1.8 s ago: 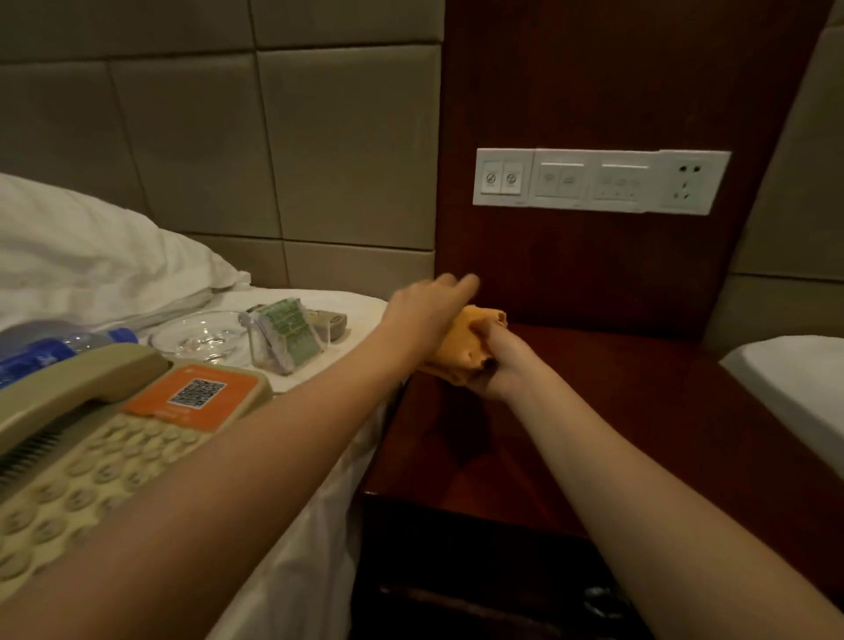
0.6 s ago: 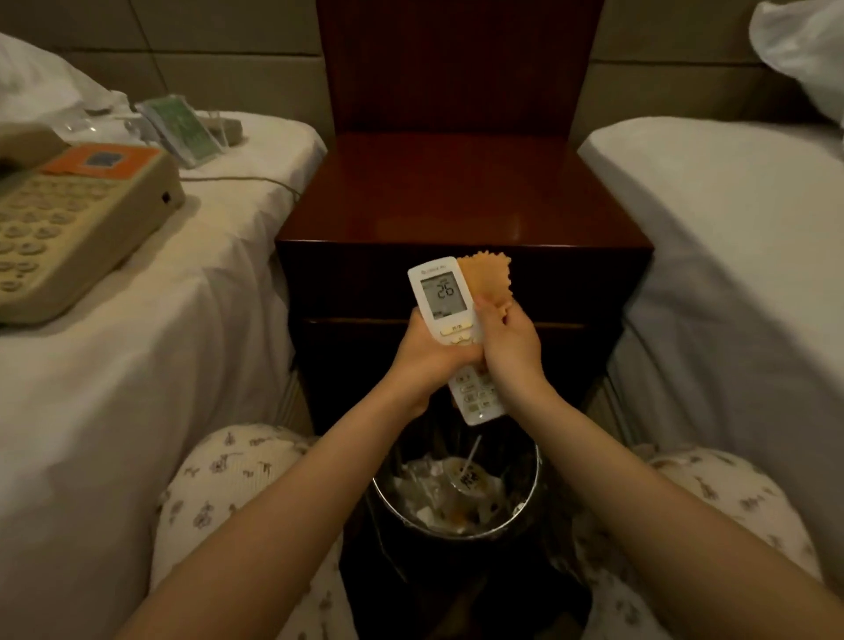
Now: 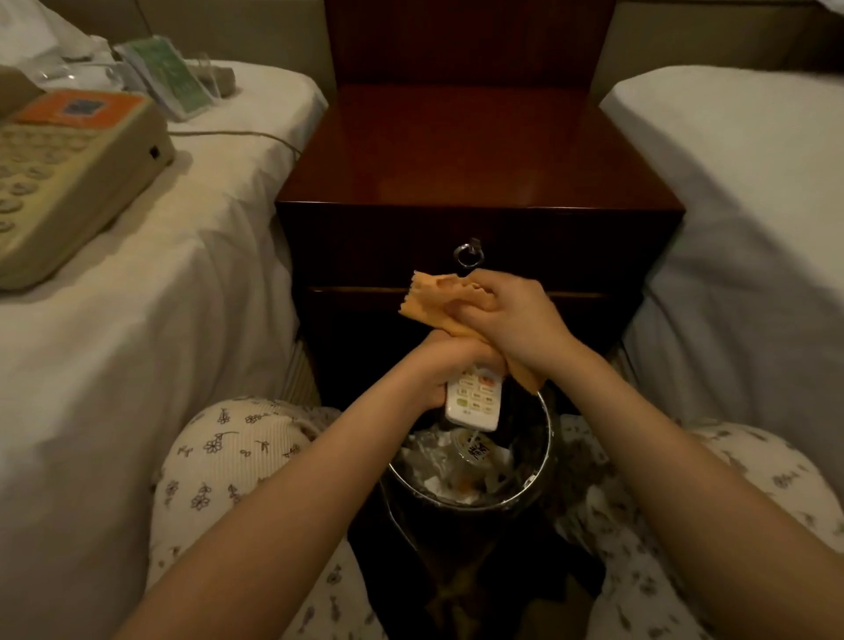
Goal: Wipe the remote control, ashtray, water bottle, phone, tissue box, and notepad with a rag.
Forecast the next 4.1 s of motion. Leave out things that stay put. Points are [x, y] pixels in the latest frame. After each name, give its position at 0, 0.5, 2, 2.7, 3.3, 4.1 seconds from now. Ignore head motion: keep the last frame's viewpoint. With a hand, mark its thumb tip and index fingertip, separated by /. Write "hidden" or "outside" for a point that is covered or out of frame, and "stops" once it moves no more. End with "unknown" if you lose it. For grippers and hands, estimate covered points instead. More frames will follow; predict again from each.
orange rag: [446, 301] [447, 303] [477, 349] [473, 355] [470, 313] [465, 324]
white air conditioner remote: [476, 383] [484, 396] [460, 376] [409, 345] [441, 340] [442, 351]
left hand: [500, 372]/[501, 352] [516, 378]/[518, 361] [434, 301]/[471, 316] [381, 334]/[419, 322] [408, 316]/[443, 322] [436, 305]/[465, 325]
right hand: [447, 299]/[456, 302] [453, 295]/[453, 289] [439, 329]/[441, 338] [439, 333]/[435, 336] [470, 298]/[466, 290] [461, 300]/[453, 296]

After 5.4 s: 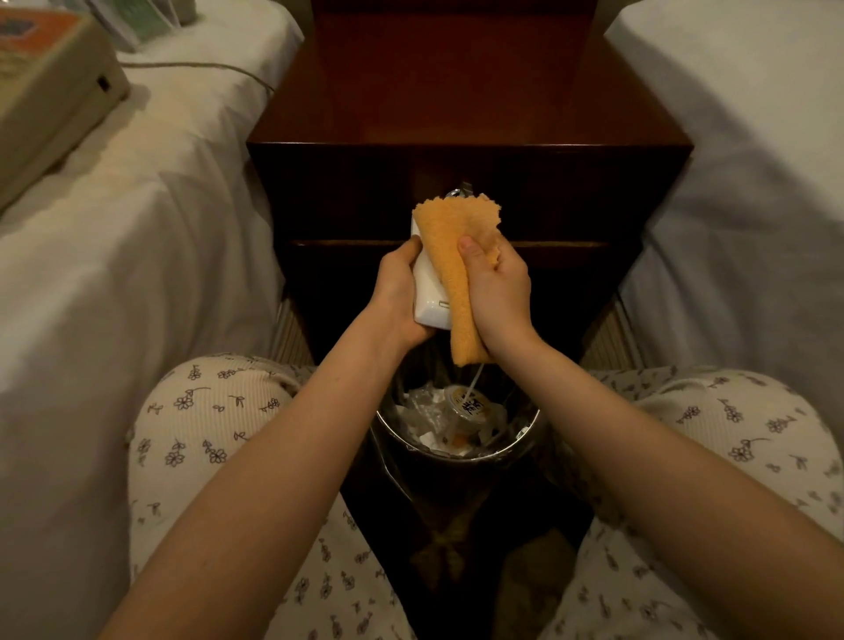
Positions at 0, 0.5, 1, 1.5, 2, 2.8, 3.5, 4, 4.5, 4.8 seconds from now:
orange rag: [456, 264] [439, 251] [499, 230] [511, 220] [531, 214] [519, 253] [415, 103] outside outside outside
white air conditioner remote: [430, 284] [441, 324] [469, 320] [470, 317] [457, 276] [471, 262] [390, 174] [298, 46] outside outside
left hand: [424, 238]/[459, 252] [444, 248]/[469, 272] [481, 270]/[504, 310] [484, 265]/[512, 307] [465, 227]/[493, 264] [463, 216]/[488, 233] [367, 115]/[398, 123] outside/[271, 33] outside outside
right hand: [466, 232]/[459, 227] [452, 230]/[451, 229] [513, 212]/[513, 218] [521, 200]/[514, 207] [549, 205]/[543, 203] [531, 238]/[519, 234] [433, 66]/[442, 81] outside outside outside

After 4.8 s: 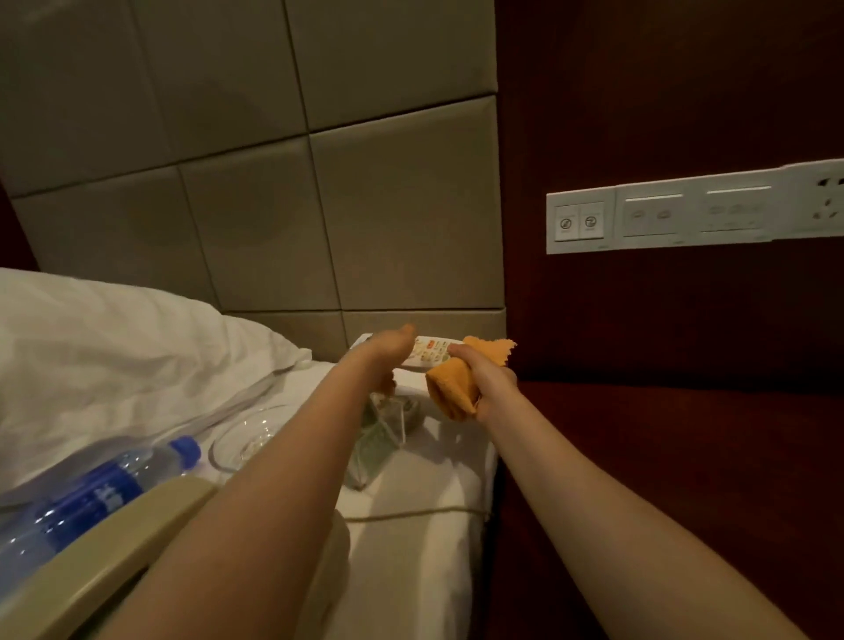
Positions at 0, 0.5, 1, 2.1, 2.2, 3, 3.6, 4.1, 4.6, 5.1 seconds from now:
orange rag: [459, 379] [445, 398] [431, 411] outside outside outside outside outside outside outside
white air conditioner remote: [419, 351] [391, 376] [403, 376] stops
grey TV remote: [400, 410] [400, 410] [380, 391] [654, 447] [720, 542] outside outside outside outside outside
left hand: [409, 326]/[406, 356] [351, 359]/[347, 361] [335, 366]/[338, 381] [613, 416]/[623, 402] [662, 498]/[692, 476] unknown
right hand: [440, 350]/[470, 367] [418, 376]/[429, 390] [408, 383]/[442, 383] [790, 552]/[768, 546] outside outside outside outside outside outside

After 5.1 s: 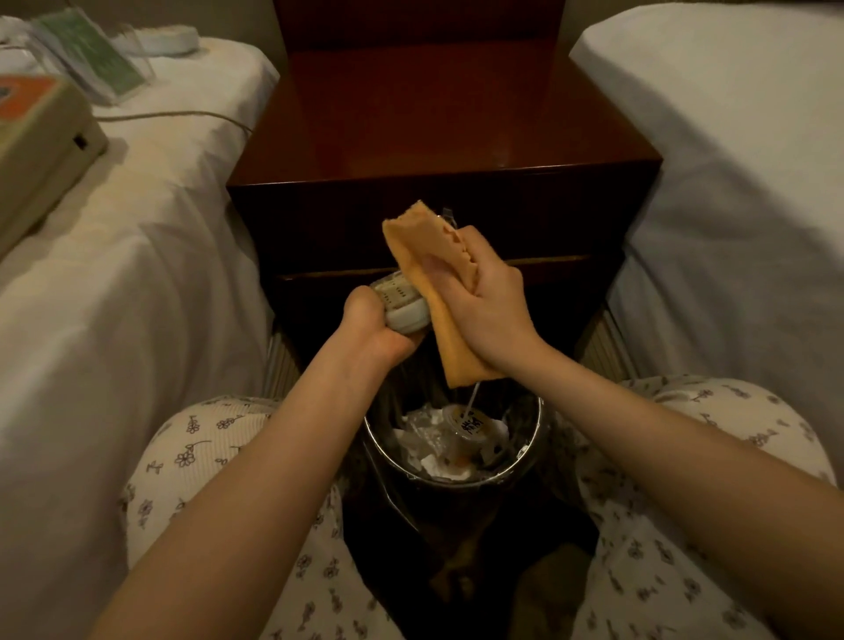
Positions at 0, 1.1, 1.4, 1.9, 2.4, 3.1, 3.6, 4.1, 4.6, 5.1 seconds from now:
orange rag: [433, 280] [487, 257] [511, 243] [520, 243] [472, 256] [443, 259] [426, 297] [446, 273] [457, 251] [430, 302]
grey TV remote: [401, 301] [446, 331] [452, 316] [442, 289] [442, 308] [430, 310] [413, 320] [423, 303] [419, 297] [410, 329]
left hand: [393, 293]/[418, 286] [484, 294]/[484, 329] [472, 293]/[484, 324] [438, 229]/[498, 289] [436, 260]/[470, 306] [427, 263]/[455, 287] [390, 259]/[425, 270] [413, 278]/[437, 286] [410, 273]/[436, 281] [402, 261]/[437, 280]
right hand: [425, 251]/[429, 253] [478, 225]/[483, 233] [488, 218]/[496, 228] [482, 220]/[481, 242] [467, 225]/[470, 227] [443, 232]/[439, 220] [409, 269]/[407, 267] [438, 242]/[437, 243] [445, 221]/[447, 206] [415, 269]/[415, 273]

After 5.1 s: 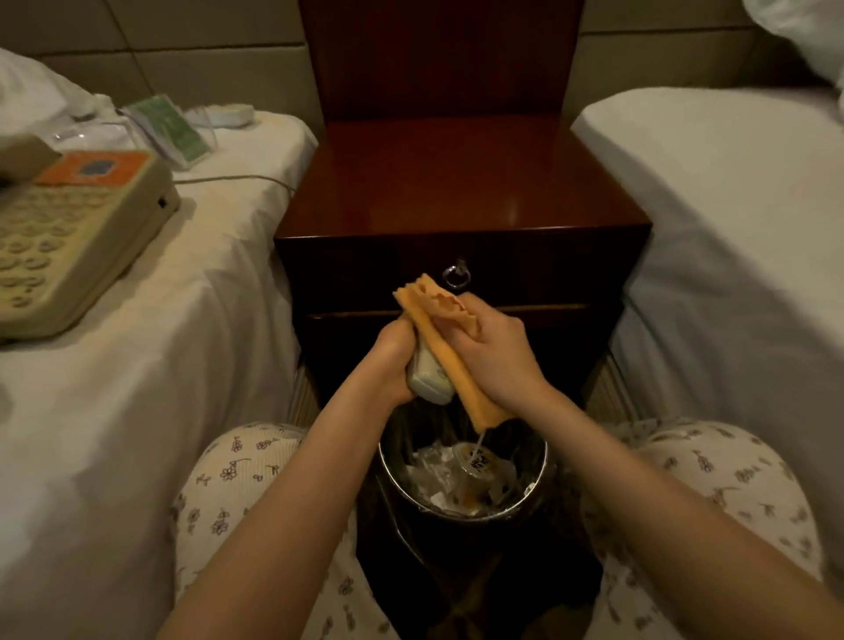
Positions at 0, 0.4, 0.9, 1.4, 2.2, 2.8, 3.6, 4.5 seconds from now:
orange rag: [446, 343] [433, 244] [361, 99] [265, 85] [245, 125] [287, 105] [495, 258] [495, 292]
grey TV remote: [427, 367] [398, 250] [282, 89] [193, 53] [196, 118] [186, 128] stops
clear notepad holder with green cards: [169, 131] [169, 131] [169, 131] [169, 131] [169, 131] [205, 94] [446, 267] [437, 315]
left hand: [422, 307]/[453, 324] [383, 201]/[408, 218] [282, 38]/[310, 68] [140, 24]/[154, 33] [167, 88]/[150, 100] [224, 97]/[202, 83] [465, 278]/[440, 245] [453, 331]/[432, 286]
right hand: [434, 315]/[434, 318] [420, 206]/[415, 202] [320, 85]/[359, 65] [232, 51]/[263, 77] [221, 101]/[244, 110] [253, 66]/[283, 90] [476, 221]/[479, 234] [481, 267]/[478, 274]

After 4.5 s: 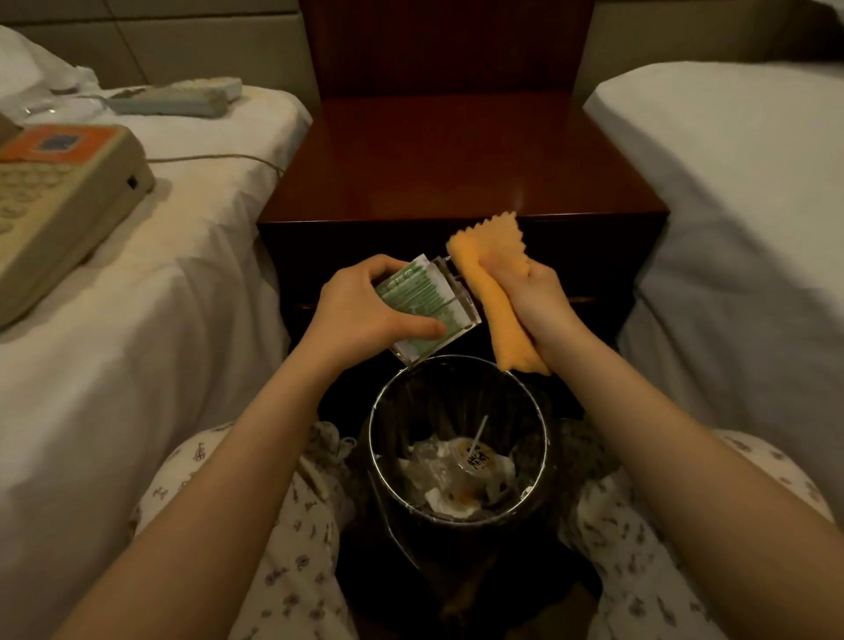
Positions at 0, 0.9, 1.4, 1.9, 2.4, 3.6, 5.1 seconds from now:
orange rag: [493, 284] [457, 312] [438, 321] [454, 310] [477, 331] stops
clear notepad holder with green cards: [427, 309] [422, 338] [398, 313] [414, 322] [421, 327] [422, 348] [431, 329]
left hand: [445, 327]/[423, 276] [453, 305]/[420, 315] [419, 283]/[409, 301] [426, 298]/[420, 313] [423, 304]/[427, 320] [436, 359]/[427, 319] [444, 363]/[411, 296]
right hand: [479, 255]/[476, 264] [457, 274]/[455, 281] [428, 296]/[431, 301] [460, 285]/[462, 285] [495, 300]/[496, 299] [459, 300]/[441, 312] [452, 291]/[446, 301]

